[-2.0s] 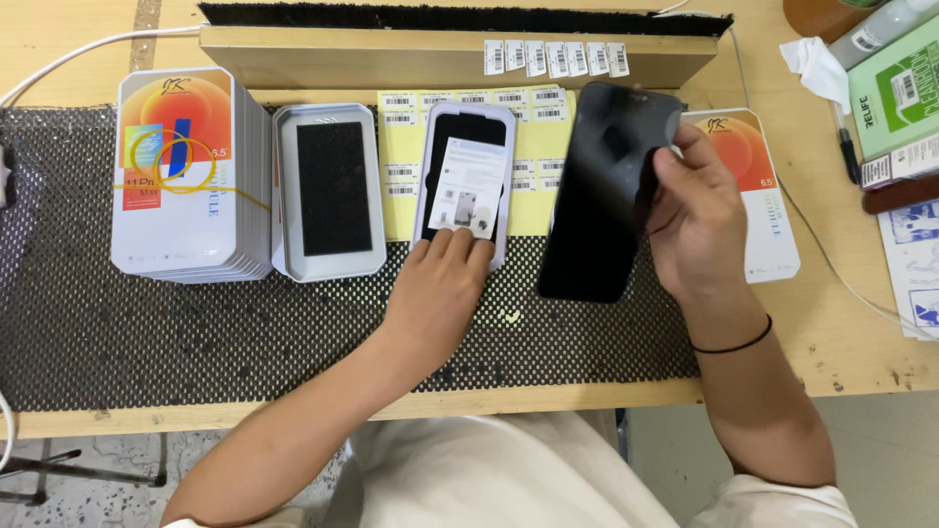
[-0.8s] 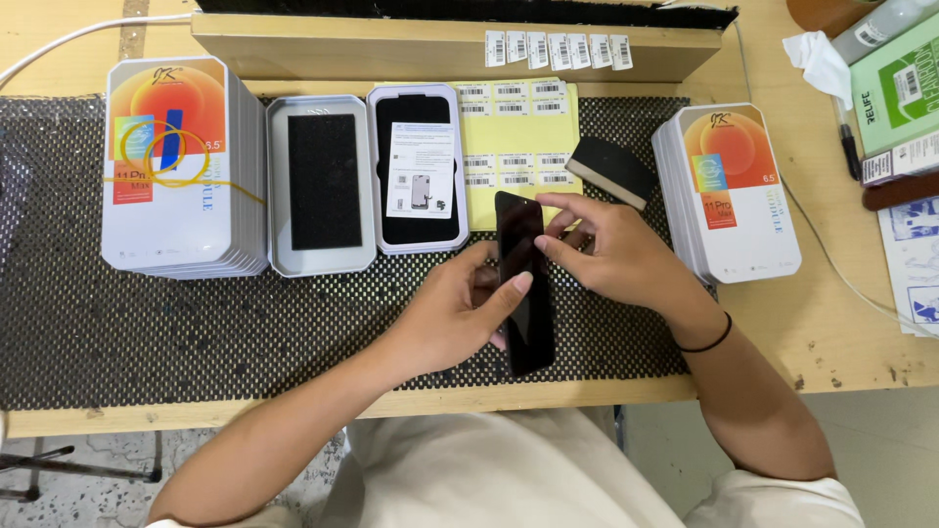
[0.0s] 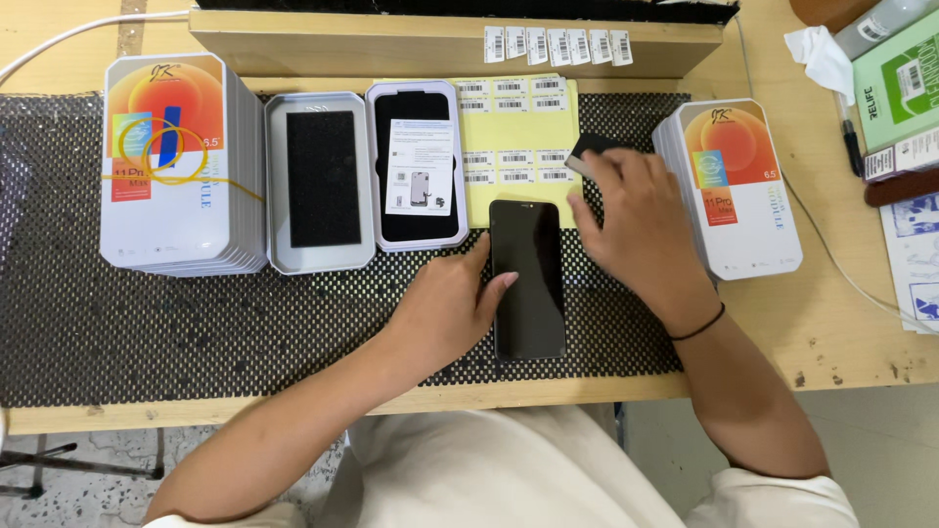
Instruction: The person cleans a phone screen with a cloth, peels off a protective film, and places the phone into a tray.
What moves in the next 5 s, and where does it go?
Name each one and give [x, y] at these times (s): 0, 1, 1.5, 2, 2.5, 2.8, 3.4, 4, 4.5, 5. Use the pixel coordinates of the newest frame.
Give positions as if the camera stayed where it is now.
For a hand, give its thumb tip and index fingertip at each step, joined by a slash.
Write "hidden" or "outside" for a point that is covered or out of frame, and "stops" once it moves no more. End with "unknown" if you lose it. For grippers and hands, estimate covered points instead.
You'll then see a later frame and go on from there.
black squeegee with felt edge: [602, 158] [580, 206] [537, 337] [531, 367] [528, 369] [526, 369] [517, 341] [525, 363] [522, 362] [514, 366]
left hand: [509, 276]/[487, 238] [520, 200]/[511, 198] [524, 210]/[519, 197] [532, 197]/[522, 194] stops
right hand: [572, 199]/[584, 157] [594, 222]/[593, 204] [548, 367]/[526, 346] [551, 392]/[522, 377] [558, 387]/[522, 375] [563, 387]/[521, 376] [559, 354]/[514, 341] [560, 373]/[527, 364] [561, 376]/[521, 360] [549, 375]/[514, 364]

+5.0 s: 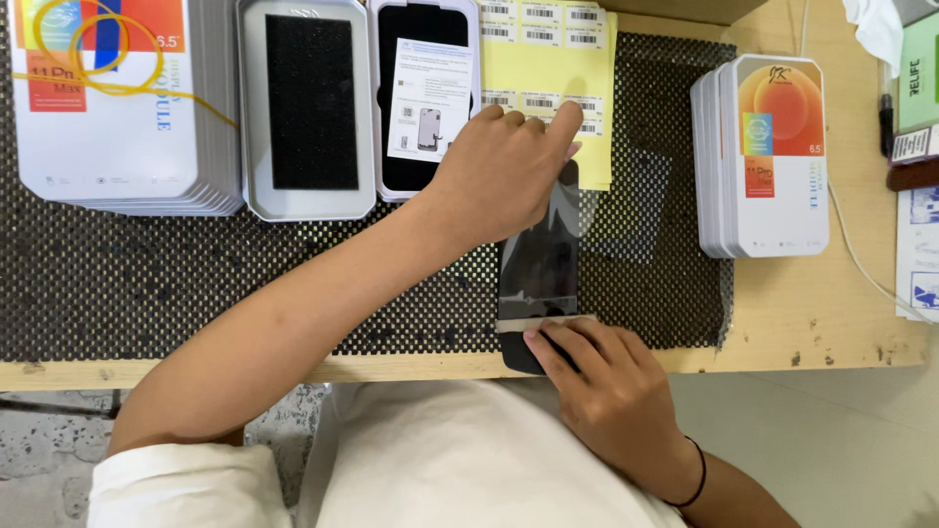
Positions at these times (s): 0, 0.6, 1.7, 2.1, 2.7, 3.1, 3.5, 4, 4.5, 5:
black squeegee with felt edge: [546, 343] [547, 281] [543, 253] [548, 323] [544, 260] [545, 176] [637, 107] [601, 236] [590, 261] [563, 209]
left hand: [568, 146]/[558, 134] [563, 133]/[554, 115] [534, 148]/[526, 146] [535, 161]/[535, 138] [531, 126]/[536, 123] [530, 88]/[518, 107] [528, 127]/[503, 122] [514, 187]/[507, 154] [513, 187]/[505, 153] [468, 170]/[519, 122]
right hand: [571, 349]/[532, 335] [584, 298]/[534, 268] [560, 255]/[537, 244] [561, 333]/[533, 319] [551, 263]/[531, 252] [561, 177]/[527, 160] [632, 118]/[630, 65] [580, 227]/[537, 211] [586, 250]/[540, 244] [553, 217]/[524, 181]

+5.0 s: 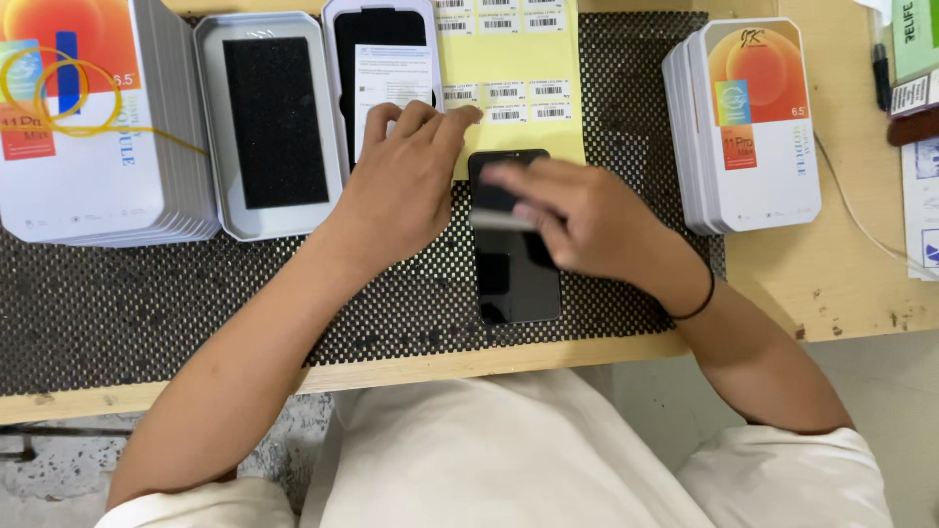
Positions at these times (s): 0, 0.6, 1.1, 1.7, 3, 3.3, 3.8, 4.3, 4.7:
black phone screen assembly: [515, 238] [515, 238] [515, 238] [515, 238] [495, 221] [491, 153] [518, 162] [541, 182] [532, 178]
black squeegee with felt edge: [512, 204] [504, 251] [544, 145] [495, 163] [629, 95] stops
left hand: [432, 172]/[475, 119] [421, 176]/[469, 123] [446, 168]/[478, 129] [448, 174]/[472, 127] [490, 171]/[503, 111] [419, 105]/[487, 110] [453, 160]/[489, 173] [500, 202]/[497, 165] [461, 160]/[491, 151]
right hand: [519, 211]/[486, 178] [537, 231]/[475, 243] [554, 139]/[530, 100] [524, 155]/[498, 132] [500, 272]/[474, 257] [517, 216]/[511, 189] [530, 213]/[519, 167] [562, 229]/[556, 149] [547, 223]/[544, 132]

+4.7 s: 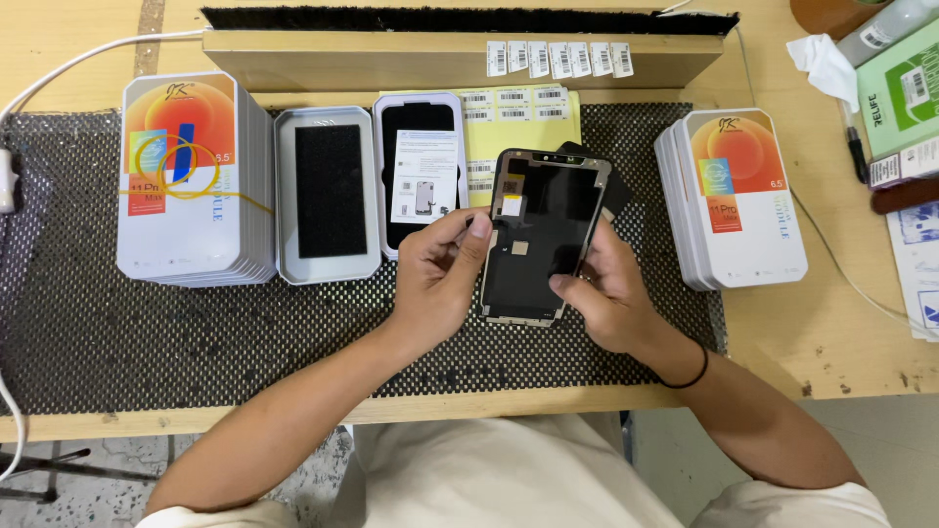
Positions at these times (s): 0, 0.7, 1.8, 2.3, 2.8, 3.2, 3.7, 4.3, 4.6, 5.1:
black phone screen assembly: [541, 238] [551, 243] [570, 264] [570, 262] [570, 261] [569, 260] [567, 260] [559, 256] [565, 249] [522, 233]
left hand: [480, 221]/[505, 215] [501, 229]/[523, 225] [540, 268]/[551, 224] [537, 267]/[551, 225] [533, 268]/[545, 225] [539, 265]/[552, 220] [537, 259]/[549, 217] [514, 237]/[533, 218] [545, 269]/[544, 205] [514, 240]/[499, 200]
right hand: [554, 276]/[549, 201] [584, 222]/[577, 213] [549, 234]/[573, 209] [541, 246]/[557, 212] [529, 242]/[557, 214] [528, 237]/[555, 216] [534, 239]/[561, 220] [541, 250]/[556, 203] [554, 240]/[574, 194] [613, 196]/[617, 147]

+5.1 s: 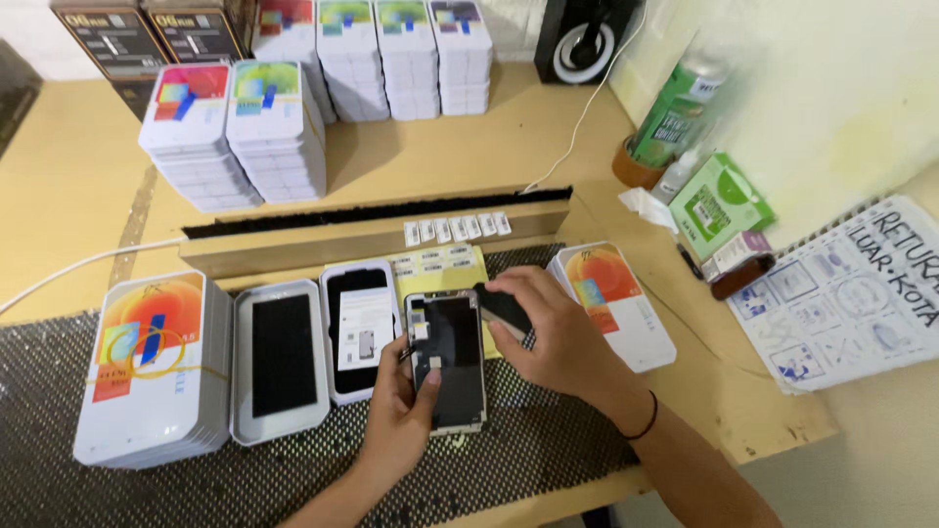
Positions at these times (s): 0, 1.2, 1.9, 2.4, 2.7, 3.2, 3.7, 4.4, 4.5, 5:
black phone screen assembly: [448, 362] [446, 358] [450, 352] [431, 338] [445, 345] [438, 341] [477, 297] [474, 307] [481, 302] [453, 328]
lavender tray with black insert: [362, 330] [362, 330] [362, 330] [362, 330] [362, 330] [362, 330] [360, 327] [423, 356] stops
white instruction card: [365, 329] [365, 329] [365, 329] [365, 329] [365, 329] [365, 329] [362, 323] [427, 353] [431, 356] [415, 362]
white barcode sticker: [502, 223] [474, 349] [460, 378] [447, 365] [456, 371] [447, 369] [484, 317] [481, 322] [491, 316] [459, 343]
left hand: [436, 369]/[422, 338] [428, 370]/[418, 333] [429, 374]/[423, 330] [416, 370]/[403, 330] [427, 370]/[415, 326] [414, 359]/[406, 321] [418, 392]/[388, 368] [471, 411]/[459, 389] [454, 400]/[440, 366] [407, 372]/[414, 341]
right hand: [492, 323]/[488, 290] [455, 381]/[485, 364] [453, 378]/[463, 363] [459, 355]/[469, 307] [440, 386]/[440, 333] [468, 369]/[440, 326] [505, 307]/[487, 281] [497, 306]/[479, 286] [506, 300]/[488, 280] [472, 333]/[462, 309]

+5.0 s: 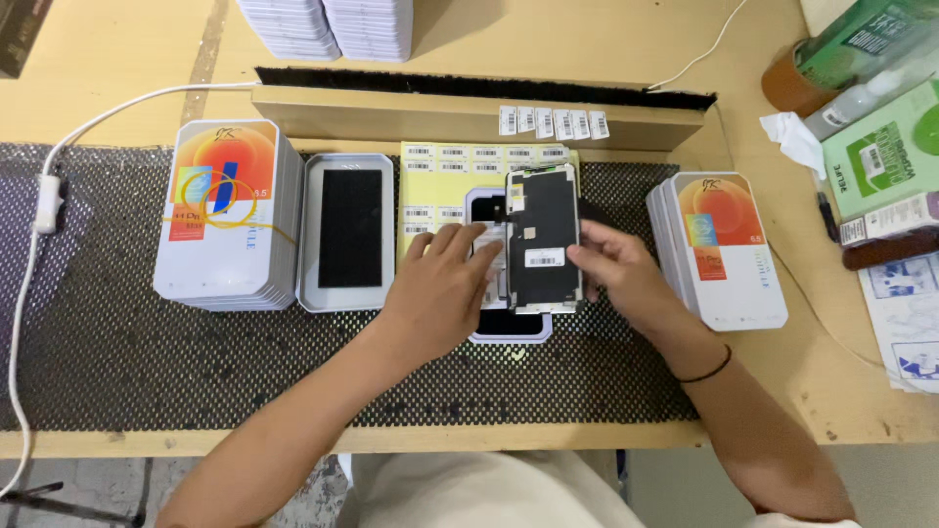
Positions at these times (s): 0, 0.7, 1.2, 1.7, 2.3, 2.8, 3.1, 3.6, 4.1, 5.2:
black phone screen assembly: [543, 239] [509, 260] [509, 269] stops
white barcode sticker: [544, 257] [506, 274] [508, 283] stops
left hand: [487, 276]/[499, 244] [484, 260]/[480, 217] [487, 267]/[488, 216] [499, 271]/[498, 228] [472, 255]/[485, 228] [471, 274]/[498, 230] [467, 279]/[502, 234] [463, 306]/[506, 235] [463, 290]/[492, 246] [393, 237]/[384, 242]
right hand: [565, 249]/[557, 220] [532, 281]/[541, 235] [526, 289]/[538, 225] [523, 290]/[522, 237] [530, 276]/[524, 240] [529, 284]/[522, 247] [524, 283]/[518, 241] [508, 285]/[497, 254] [506, 286]/[495, 253] [656, 230]/[606, 189]

